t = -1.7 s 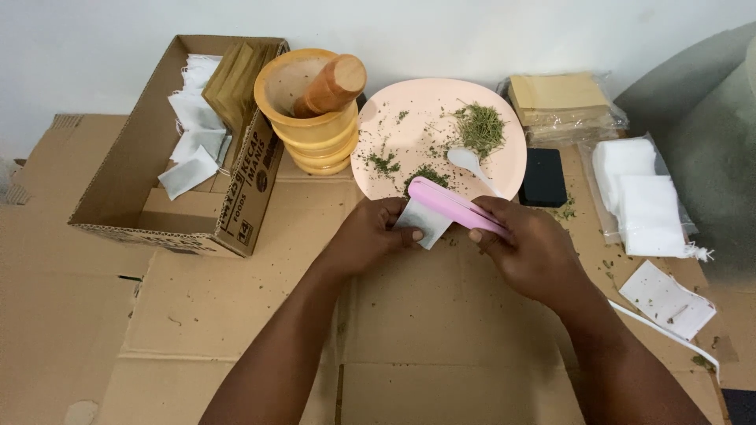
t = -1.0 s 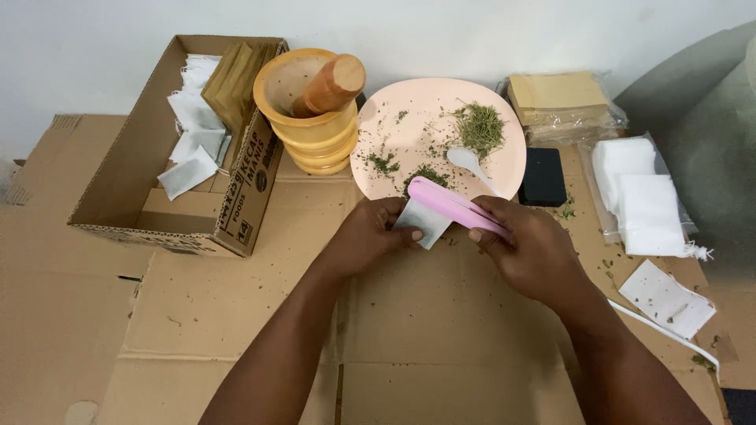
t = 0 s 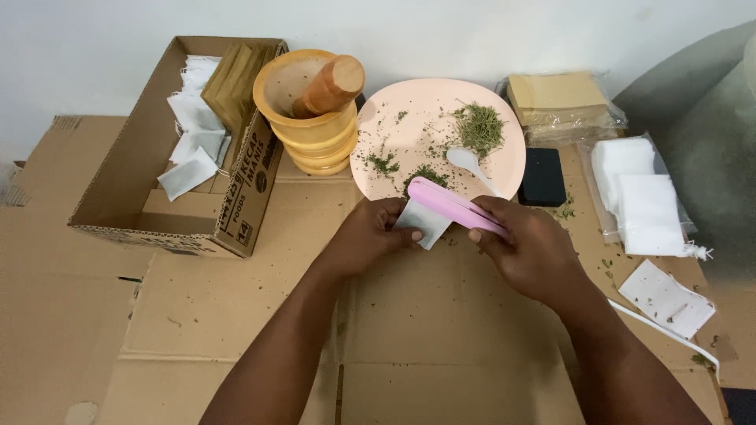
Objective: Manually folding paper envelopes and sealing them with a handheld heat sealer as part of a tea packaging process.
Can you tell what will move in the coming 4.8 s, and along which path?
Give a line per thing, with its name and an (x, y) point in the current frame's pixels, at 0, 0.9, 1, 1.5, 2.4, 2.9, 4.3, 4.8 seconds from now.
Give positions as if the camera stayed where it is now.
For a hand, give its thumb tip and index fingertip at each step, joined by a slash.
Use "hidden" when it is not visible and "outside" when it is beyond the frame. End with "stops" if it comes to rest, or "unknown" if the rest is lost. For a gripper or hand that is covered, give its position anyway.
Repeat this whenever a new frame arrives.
pink handheld heat sealer: (470, 214) (470, 214) (469, 214) (470, 214) (470, 214) (470, 215) (536, 170) (583, 180)
white herb-filled tea bag: (423, 223) (423, 223) (423, 223) (423, 223) (423, 223) (423, 223) (423, 213) (399, 212)
left hand: (423, 233)/(424, 219) (423, 232)/(426, 217) (423, 233)/(426, 218) (422, 234)/(424, 217) (424, 234)/(424, 216) (422, 233)/(422, 215) (420, 230)/(420, 216) (393, 220)/(358, 224)
right hand: (476, 230)/(472, 202) (477, 228)/(476, 200) (475, 231)/(473, 202) (477, 229)/(473, 201) (478, 230)/(474, 199) (477, 229)/(473, 201) (522, 194)/(538, 171) (575, 189)/(581, 199)

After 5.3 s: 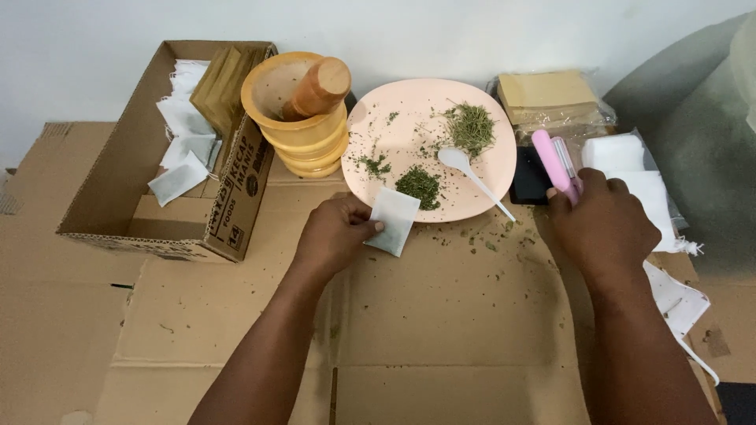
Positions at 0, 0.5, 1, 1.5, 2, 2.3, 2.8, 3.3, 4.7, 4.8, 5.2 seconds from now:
brown kraft paper envelope: (547, 89) (547, 89) (547, 89) (547, 89) (554, 81) (553, 80) (529, 77) (468, 75) (447, 265) (444, 266) (433, 270)
left hand: (381, 226)/(372, 227) (378, 226)/(372, 231) (351, 202)/(352, 204) (348, 198)/(352, 196) (348, 193)/(352, 189) (350, 195)/(353, 190) (349, 196)/(352, 192) (350, 197)/(353, 194) (427, 241)/(438, 227) (421, 237)/(436, 225) (416, 242)/(429, 231)
right hand: (558, 192)/(580, 182) (562, 191)/(575, 184) (568, 176)/(576, 159) (507, 115)/(513, 97) (507, 106)/(515, 94) (508, 110)/(512, 95) (502, 102)/(502, 95) (482, 92)/(481, 87) (496, 231)/(485, 214) (484, 240)/(476, 222) (470, 252)/(468, 232)

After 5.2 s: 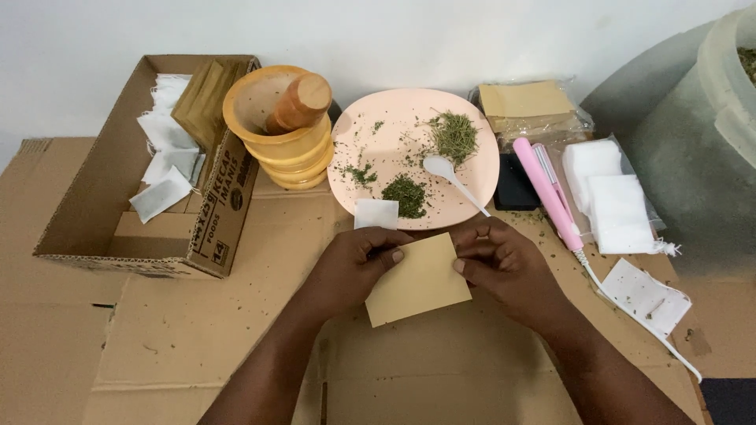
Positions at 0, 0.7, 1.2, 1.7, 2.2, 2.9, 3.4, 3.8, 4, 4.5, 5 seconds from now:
brown kraft paper envelope: (417, 280) (414, 272) (415, 273) (412, 282) (410, 285) (409, 289) (411, 291) (415, 293) stops
left hand: (400, 251)/(413, 240) (396, 240)/(404, 228) (402, 253)/(405, 234) (415, 276)/(416, 243) (413, 271)/(413, 240) (410, 265)/(413, 242) (414, 266)/(418, 249) (420, 271)/(422, 252) stops
right hand: (454, 260)/(452, 240) (450, 266)/(458, 248) (445, 268)/(453, 249) (443, 273)/(447, 252) (440, 276)/(443, 256) (440, 280)/(437, 258) (445, 277)/(441, 260) (450, 269)/(442, 261) (451, 272)/(443, 262) (454, 276)/(447, 264) (447, 269)/(442, 262)

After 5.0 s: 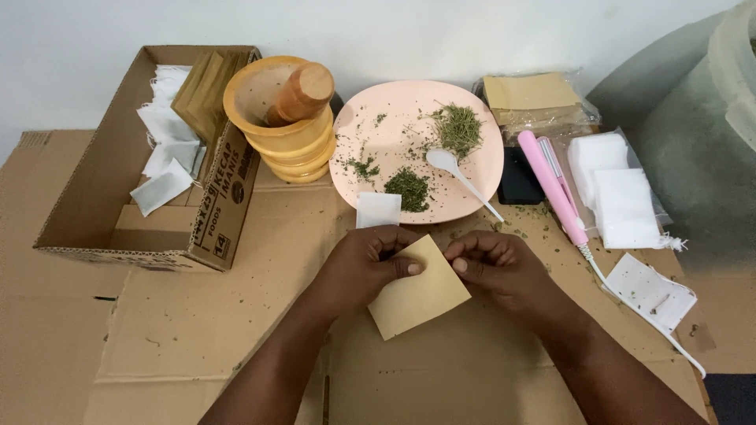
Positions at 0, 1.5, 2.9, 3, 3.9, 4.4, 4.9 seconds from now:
brown kraft paper envelope: (419, 288) (415, 296) (402, 298) (404, 294) (412, 298) (412, 300) (422, 296)
left hand: (427, 265)/(428, 245) (424, 270)/(428, 248) (421, 265)/(421, 246) (418, 257)/(418, 241) (424, 248)/(437, 249) (419, 250)/(433, 261) (430, 254)/(446, 248)
right hand: (450, 263)/(444, 256) (445, 276)/(445, 266) (445, 309)/(433, 298) (437, 316)/(418, 287) (431, 290)/(428, 276) (436, 286)/(433, 269) (435, 292)/(433, 275)

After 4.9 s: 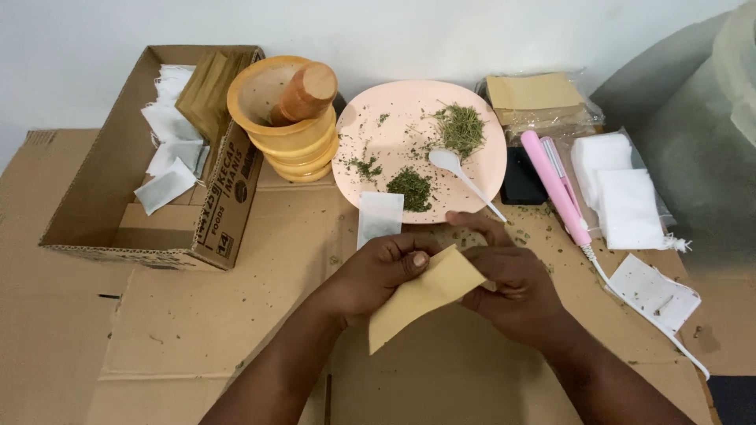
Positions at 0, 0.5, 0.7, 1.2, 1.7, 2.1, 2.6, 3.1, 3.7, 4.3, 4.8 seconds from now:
brown kraft paper envelope: (424, 295) (429, 301) (436, 304) (440, 305) (435, 295) (433, 277) (428, 285) (426, 288) (411, 299) (407, 300) (398, 297)
left hand: (432, 253)/(448, 247) (424, 259)/(444, 244) (421, 282)/(444, 243) (416, 288)/(437, 243) (418, 274)/(431, 252) (429, 344)/(442, 233) (407, 318)/(443, 250) (390, 312)/(440, 258) (397, 321)/(428, 265) (398, 320)/(419, 279) (403, 311)/(413, 279)
right hand: (437, 291)/(435, 274) (446, 299)/(442, 282) (450, 289)/(447, 275) (443, 309)/(455, 307) (452, 294)/(462, 299) (444, 288)/(456, 289) (439, 303)/(439, 297) (450, 293)/(478, 305) (425, 319)/(434, 321) (422, 321)/(440, 330) (412, 319)/(424, 319)

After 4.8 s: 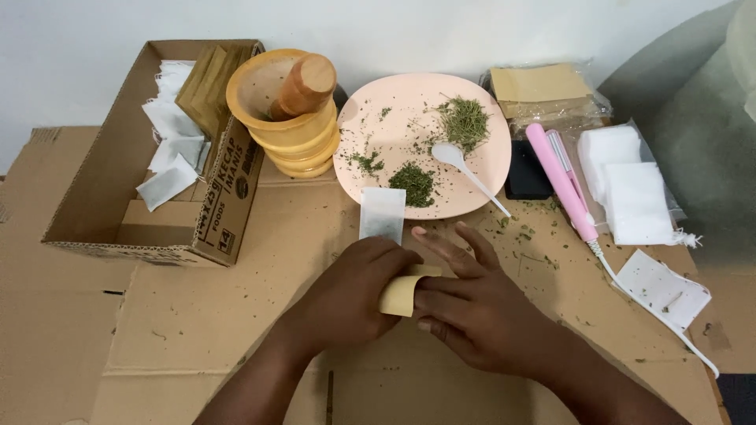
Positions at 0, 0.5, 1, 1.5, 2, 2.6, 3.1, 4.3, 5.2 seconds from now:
white herb-filled tea bag: (382, 216) (382, 216) (382, 216) (382, 216) (380, 218) (381, 219) (388, 203) (372, 240) (379, 239)
brown kraft paper envelope: (400, 294) (396, 295) (381, 289) (377, 276) (334, 239) (331, 235) (353, 252) (350, 255) (349, 260)
left hand: (406, 308)/(417, 276) (404, 316)/(414, 275) (391, 304)/(407, 271) (374, 292)/(394, 261) (346, 258)/(357, 212) (338, 253)/(351, 211) (368, 272)/(380, 225) (369, 278)/(389, 231) (370, 283)/(393, 226)
right hand: (415, 316)/(427, 317) (413, 313)/(413, 311) (426, 311)/(407, 306) (454, 270)/(441, 251) (392, 203)/(392, 172) (392, 197)/(390, 191) (430, 188)/(433, 180) (404, 229)/(395, 223) (416, 223)/(396, 222)

